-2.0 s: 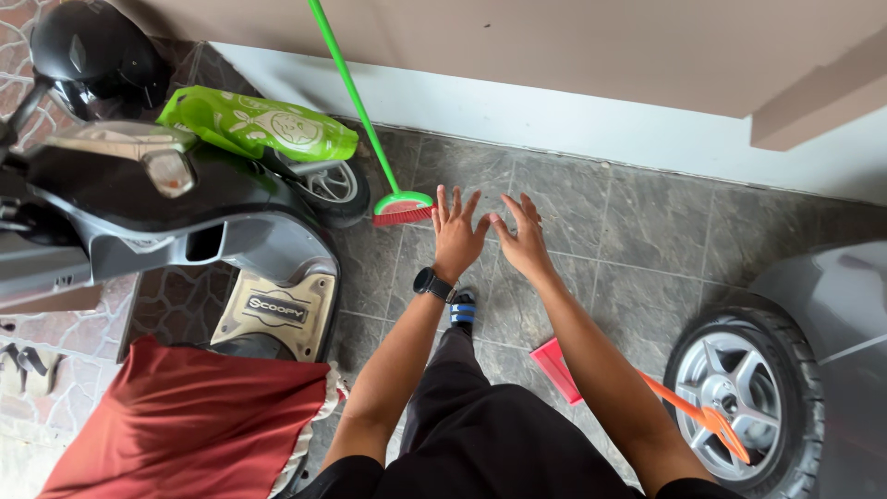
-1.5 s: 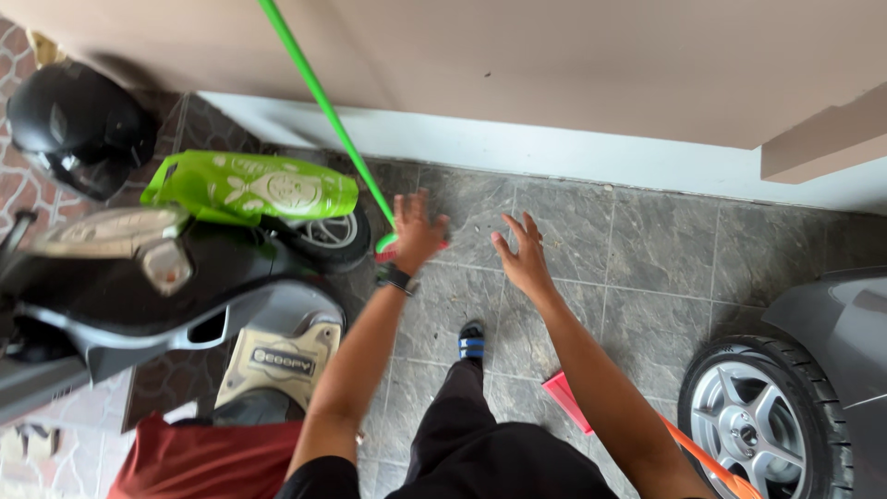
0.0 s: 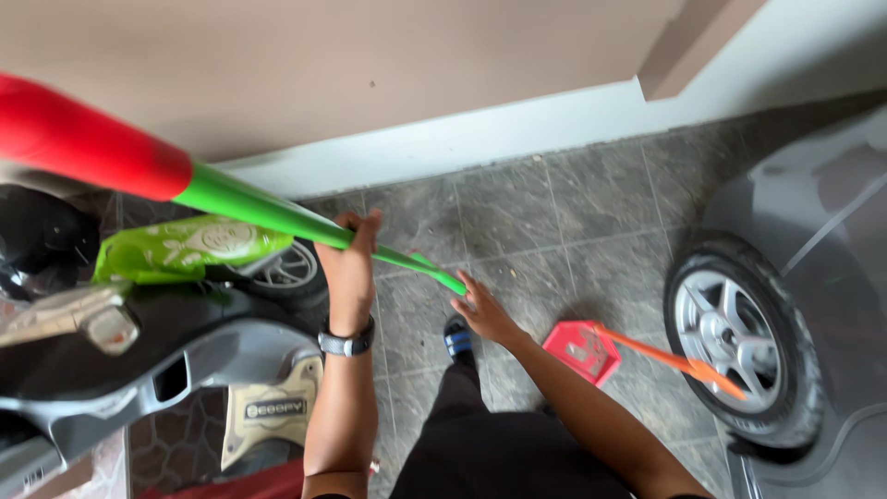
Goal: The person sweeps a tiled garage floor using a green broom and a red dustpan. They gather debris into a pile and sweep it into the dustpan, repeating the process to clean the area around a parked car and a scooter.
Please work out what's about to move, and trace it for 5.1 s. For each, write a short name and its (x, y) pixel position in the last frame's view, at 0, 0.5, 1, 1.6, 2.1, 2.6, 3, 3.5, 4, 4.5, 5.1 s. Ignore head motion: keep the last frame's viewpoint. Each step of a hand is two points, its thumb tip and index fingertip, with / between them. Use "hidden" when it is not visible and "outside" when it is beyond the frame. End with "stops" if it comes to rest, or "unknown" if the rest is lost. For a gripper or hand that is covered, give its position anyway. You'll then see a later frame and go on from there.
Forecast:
green broom with red bristles: (395, 258) (578, 362) outside outside outside outside outside outside outside outside outside
red dustpan with orange handle: (589, 347) (589, 347) (589, 347) (620, 445) outside outside outside outside stops
left hand: (376, 214)/(371, 241) (640, 384)/(628, 358) (701, 405)/(714, 373) (604, 444)/(590, 439) outside outside outside outside outside outside outside
right hand: (453, 302)/(461, 270) (547, 380)/(557, 392) (699, 468)/(703, 492) (726, 481)/(727, 481) outside outside outside outside outside outside outside

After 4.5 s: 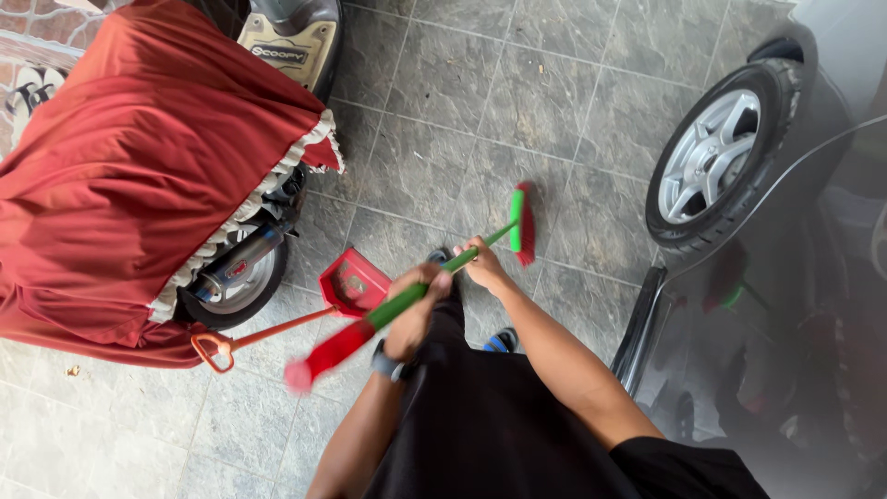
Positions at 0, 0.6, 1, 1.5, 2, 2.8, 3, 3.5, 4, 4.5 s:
green broom with red bristles: (450, 266) (463, 237) (399, 192) (471, 176) (451, 152) (573, 133) (561, 114) (612, 58) (543, 11) outside
left hand: (447, 274)/(437, 292) (437, 228)/(440, 240) (386, 191)/(371, 199) (442, 160)/(441, 168) (459, 141)/(433, 151) (622, 113)/(595, 122) (632, 96)/(600, 102) (648, 19)/(629, 26) outside outside
right hand: (453, 247)/(466, 251) (470, 231)/(488, 234) (402, 191)/(417, 196) (483, 180)/(495, 178) (444, 161)/(455, 168) (546, 149)/(556, 156) (523, 132)/(532, 138) (589, 92)/(598, 94) (522, 63)/(531, 67) (548, 22)/(553, 25)

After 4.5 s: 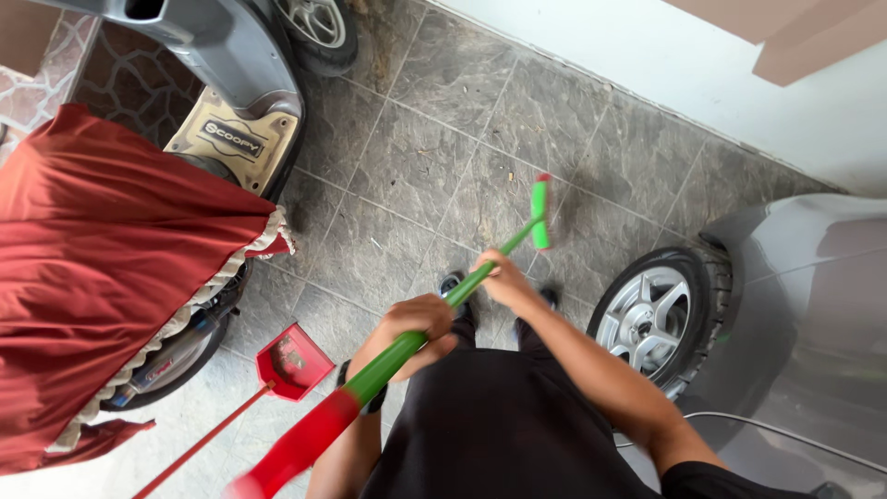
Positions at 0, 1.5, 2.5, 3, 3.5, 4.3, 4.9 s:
green broom with red bristles: (468, 284) (606, 239) (591, 278) (605, 267) (632, 209) (548, 132) (568, 107)
left hand: (451, 340)/(425, 344) (639, 279)/(624, 283) (639, 327)/(624, 326) (675, 295)/(652, 307) (717, 235)/(681, 244) (619, 109)/(595, 122) (610, 97)/(604, 113)
right hand: (472, 269)/(479, 269) (587, 224)/(591, 213) (567, 256)/(572, 253) (570, 251)/(574, 249) (595, 202)/(603, 203) (514, 156)/(526, 159) (560, 124)/(551, 103)

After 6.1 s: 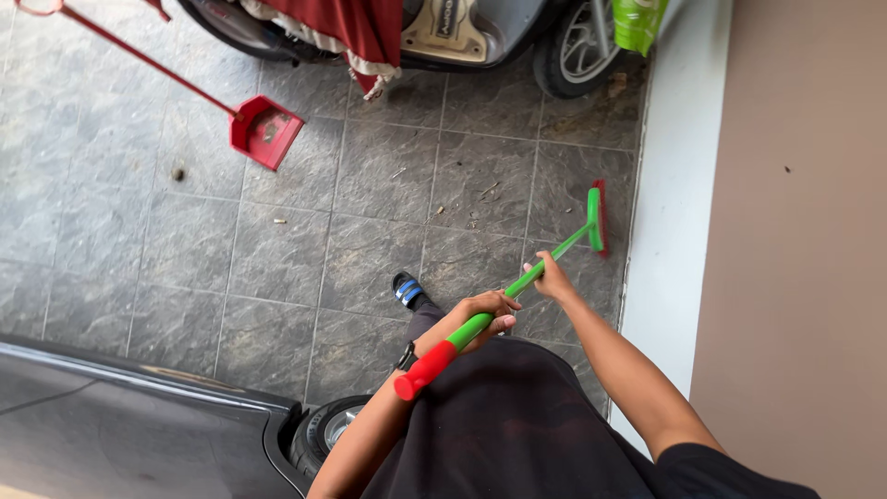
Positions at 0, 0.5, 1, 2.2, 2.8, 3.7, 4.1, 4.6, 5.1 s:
green broom with red bristles: (521, 283) (421, 283) (439, 302) (392, 277) (358, 256) (523, 182) (485, 175) (490, 170) (437, 208)
left hand: (513, 323)/(504, 326) (427, 325)/(407, 331) (407, 344)/(395, 351) (341, 304)/(335, 307) (324, 263)/(307, 272) (535, 183)/(513, 187) (500, 171)/(475, 180) (514, 172)/(495, 184) (459, 219)/(435, 237)
right hand: (519, 265)/(530, 253) (415, 269)/(421, 263) (455, 288)/(462, 283) (415, 267)/(423, 263) (375, 257)/(383, 258) (518, 189)/(526, 178) (479, 188)/(489, 185) (480, 171)/(486, 165) (433, 212)/(440, 206)

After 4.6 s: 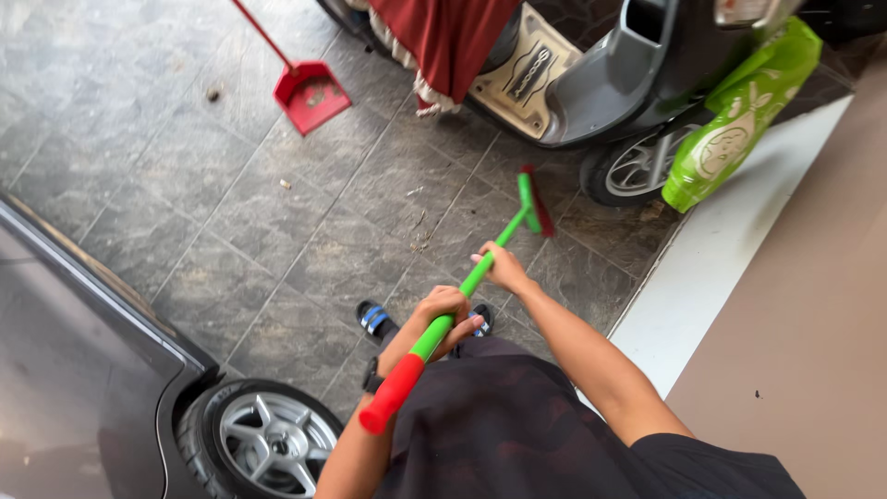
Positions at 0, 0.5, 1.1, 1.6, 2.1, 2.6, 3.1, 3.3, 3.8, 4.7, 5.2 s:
green broom with red bristles: (474, 279) (401, 306) (405, 284) (379, 304) (445, 271) (385, 304) (364, 297) (311, 302) (321, 300) (209, 172) (158, 128)
left hand: (481, 321)/(458, 323) (397, 363)/(364, 373) (403, 329)/(385, 336) (357, 377)/(335, 380) (442, 321)/(431, 316) (374, 373)/(352, 370) (333, 345)/(312, 355) (278, 357)/(253, 365) (234, 327)/(229, 335) (81, 150)/(69, 157) (49, 92)/(38, 101)
right hand: (472, 260)/(482, 256) (405, 288)/(416, 284) (404, 264)/(409, 247) (396, 279)/(402, 270) (440, 253)/(451, 227) (389, 278)/(402, 278) (377, 283)/(389, 273) (326, 283)/(340, 280) (363, 287)/(378, 284) (284, 199)/(288, 188) (218, 152)/(235, 153)

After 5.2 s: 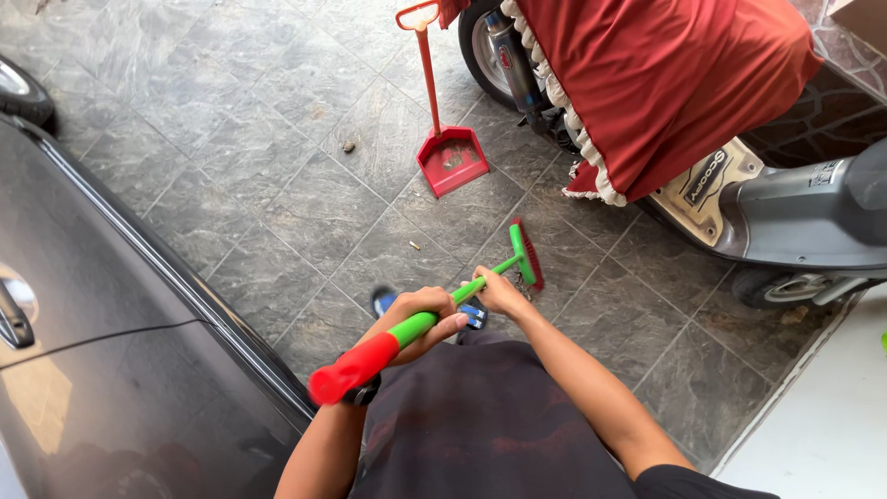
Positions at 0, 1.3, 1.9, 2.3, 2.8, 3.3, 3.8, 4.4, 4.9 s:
green broom with red bristles: (464, 292) (511, 262) (506, 285) (508, 269) (574, 264) (567, 308) (552, 303) (539, 281) (516, 280)
red dustpan with orange handle: (448, 152) (448, 152) (448, 152) (448, 152) (448, 152) (429, 110) (366, 98) (273, 206) (268, 210)
left hand: (467, 319)/(448, 323) (507, 303)/(495, 293) (516, 324)/(492, 316) (507, 313)/(484, 307) (472, 172)/(484, 142) (419, 29)/outside (308, 67)/(313, 82) (211, 152)/(220, 177) (185, 180)/(178, 190)
right hand: (465, 283)/(477, 283) (517, 245)/(527, 242) (494, 280)/(503, 277) (505, 257)/(516, 257) (558, 238)/(565, 238) (559, 287)/(566, 282) (540, 274)/(547, 271) (521, 253)/(527, 254) (494, 250)/(505, 248)

